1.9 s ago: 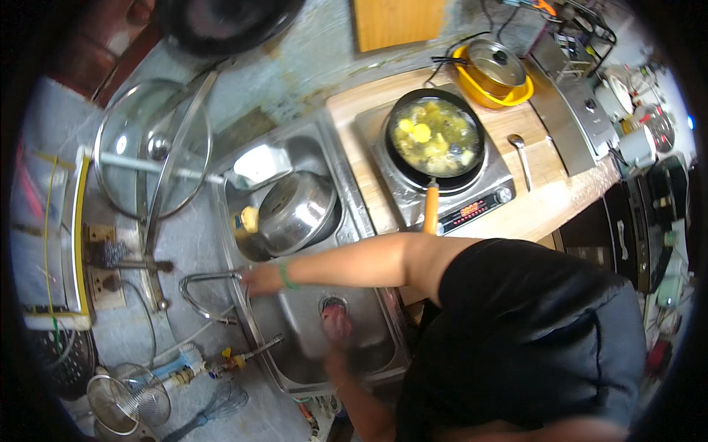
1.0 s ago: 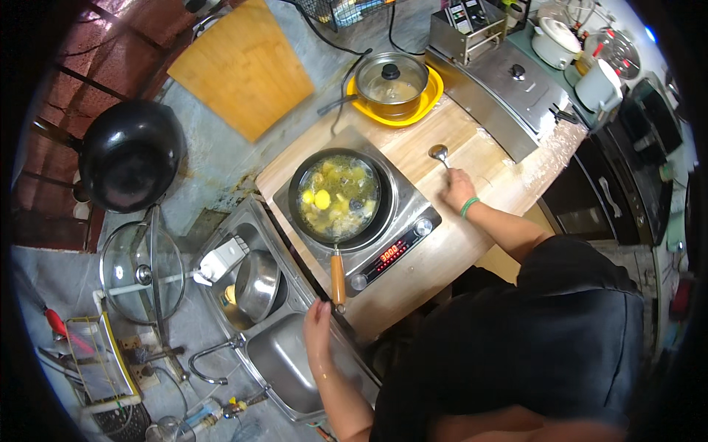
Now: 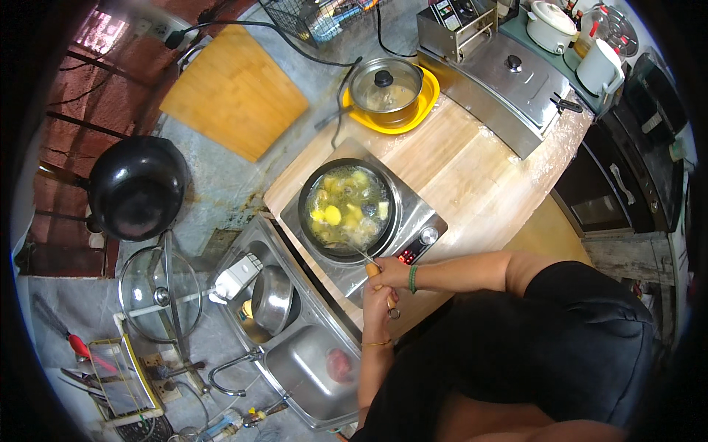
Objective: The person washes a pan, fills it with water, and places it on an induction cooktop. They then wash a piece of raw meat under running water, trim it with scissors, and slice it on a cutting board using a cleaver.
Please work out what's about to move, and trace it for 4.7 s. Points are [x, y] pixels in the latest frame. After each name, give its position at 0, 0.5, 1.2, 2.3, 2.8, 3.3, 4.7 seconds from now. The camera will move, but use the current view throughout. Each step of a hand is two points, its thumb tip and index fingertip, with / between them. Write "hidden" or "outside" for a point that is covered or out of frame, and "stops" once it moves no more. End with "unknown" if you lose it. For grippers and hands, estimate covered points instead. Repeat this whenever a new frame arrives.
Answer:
black frying pan with wooden handle: [346, 208] [408, 163] [459, 147] [463, 143] stops
metal spoon: [354, 246] [418, 208] hidden [421, 189] [471, 103] [461, 141] hidden
wide stainless steel pan: [272, 298] [272, 298] [272, 298] [270, 304] [282, 322] [346, 211] [334, 279]
left hand: [390, 285]/[390, 281] [449, 256]/[449, 251] [505, 216]/[503, 210] [261, 336]/[261, 327] [296, 339]/[298, 343] [385, 245]/[385, 244] [341, 336]/[342, 331]
right hand: [367, 284]/[373, 277] [430, 251]/[432, 245] [487, 216]/[490, 211] [457, 205]/[451, 196] [496, 126]/[494, 117] [488, 159]/[483, 150] [427, 278]/[422, 275]

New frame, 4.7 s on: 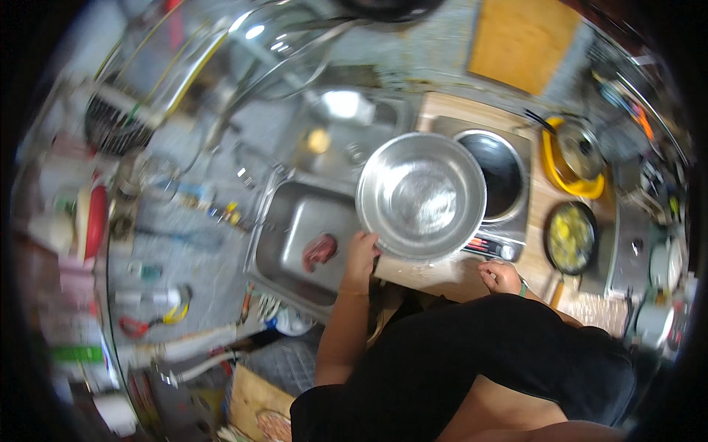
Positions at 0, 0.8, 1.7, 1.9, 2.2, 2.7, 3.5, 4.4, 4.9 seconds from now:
wide stainless steel pan: [420, 197] [306, 250] [312, 213] [311, 210] [313, 205] [315, 203] [314, 199] [323, 196] [321, 204]
left hand: [376, 236]/[377, 233] [310, 278]/[312, 275] [319, 242]/[321, 239] [313, 249]/[312, 246] [308, 253]/[307, 249] [317, 259]/[316, 250] [306, 245]/[306, 241] [310, 238]/[312, 235] [313, 247]/[313, 243]
right hand: [480, 273]/[479, 267] [292, 190]/[290, 167] [355, 154]/[347, 143] [358, 160]/[353, 146] [321, 92]/[323, 86] [281, 89]/[282, 77] [408, 252]/[405, 239] [359, 260]/[352, 246] [347, 217]/[356, 213]

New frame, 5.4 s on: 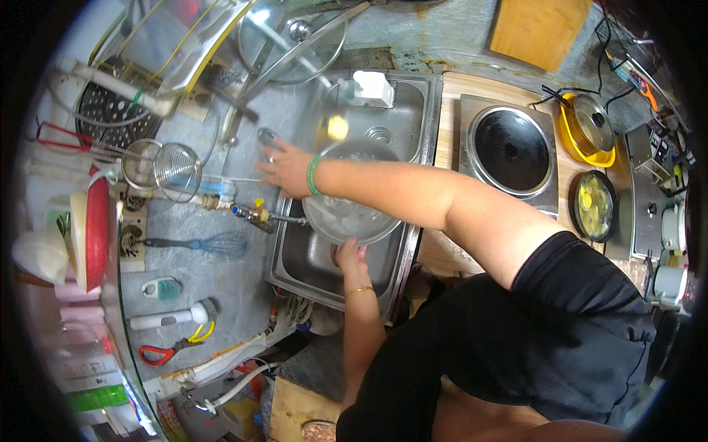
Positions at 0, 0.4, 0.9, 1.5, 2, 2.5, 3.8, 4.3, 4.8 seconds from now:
metal spoon: [547, 239] [547, 239] [547, 239] [537, 237] [563, 228] hidden [564, 227] stops
wide stainless steel pan: [354, 201] [359, 194] [347, 192] [340, 187] [352, 188] [364, 177] [356, 192] stops
left hand: [353, 239]/[346, 233] [356, 235]/[350, 230] [340, 237]/[343, 234] [336, 226]/[338, 227] [358, 229]/[355, 226] [371, 212]/[370, 209] [355, 240]/[352, 234] stops
right hand: [288, 192]/[263, 180] [322, 163]/[301, 146] [462, 279]/[455, 269] [543, 254]/[543, 245] [548, 246]/[554, 233] [407, 180]/[405, 194] [400, 204]/[399, 203] stops

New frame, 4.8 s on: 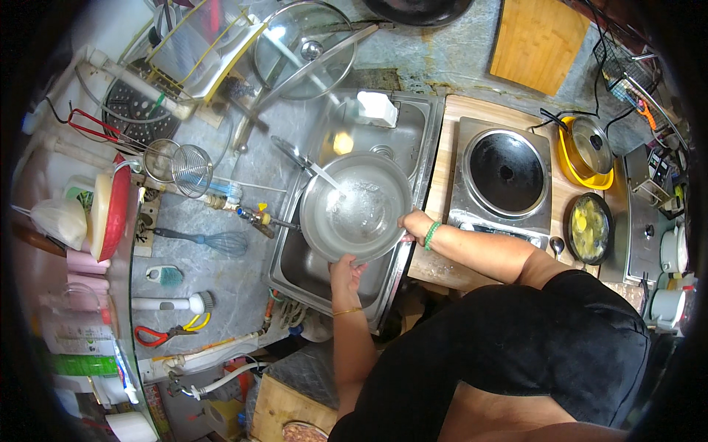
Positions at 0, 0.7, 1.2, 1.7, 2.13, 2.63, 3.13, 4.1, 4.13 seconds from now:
wide stainless steel pan: [356, 209] [358, 206] [363, 202] [366, 200] [401, 189] [501, 173] [510, 165] stops
left hand: [351, 253]/[350, 248] [353, 252]/[349, 243] [354, 248]/[354, 242] [356, 246]/[356, 241] [380, 238]/[379, 233] [464, 212]/[459, 205] [481, 192]/[473, 190] outside outside
right hand: [396, 221]/[396, 213] [398, 219]/[397, 209] [401, 217]/[400, 208] [403, 217]/[401, 205] [432, 216]/[431, 204] [513, 210]/[515, 197] [529, 198]/[529, 199] [423, 339]/[421, 338] [423, 347]/[420, 344]

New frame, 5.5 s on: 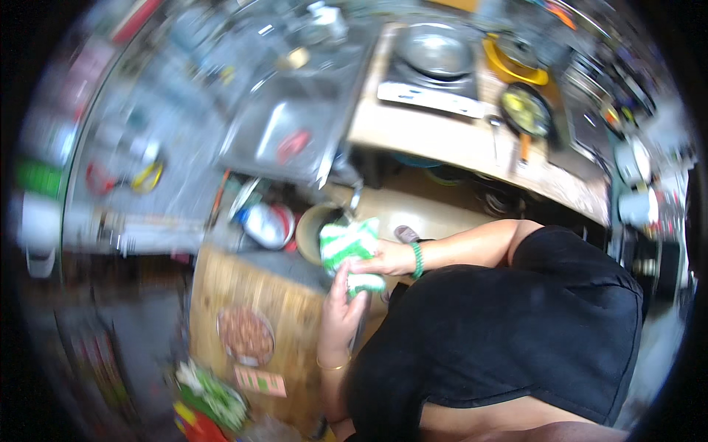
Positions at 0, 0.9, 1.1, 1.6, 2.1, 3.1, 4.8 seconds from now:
green and white striped cloth: [352, 252] [346, 159] [370, 148] [423, 92] [441, 117] [394, 92] [427, 116]
piece of raw red meat: [293, 146] [293, 146] [293, 146] [293, 146] [298, 136] [311, 162] [304, 146]
left hand: [362, 300]/[348, 267] [348, 190]/[339, 180] [334, 164]/[329, 156] [326, 133]/[326, 122] [298, 121]/[297, 121] [310, 161]/[295, 163] [331, 167]/[323, 166]
right hand: [360, 270]/[341, 257] [360, 167]/[354, 165] [379, 147]/[370, 146] [431, 104]/[430, 102] [448, 115]/[448, 112] [292, 58]/[282, 57] [415, 150]/[406, 149]

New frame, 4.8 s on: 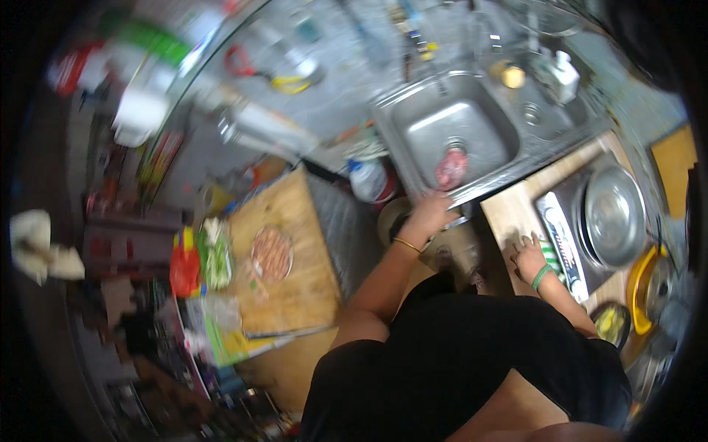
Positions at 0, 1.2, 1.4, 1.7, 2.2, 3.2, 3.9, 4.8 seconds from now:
green and white striped cloth: [545, 256] [535, 272] stops
left hand: [443, 211]/[439, 203] [305, 363]/[303, 358] [287, 364]/[283, 361] [242, 342]/[236, 341] [234, 321]/[229, 324] stops
right hand: [508, 268]/[506, 257] [309, 326]/[294, 315] [286, 308]/[275, 298] [277, 304]/[270, 293] stops

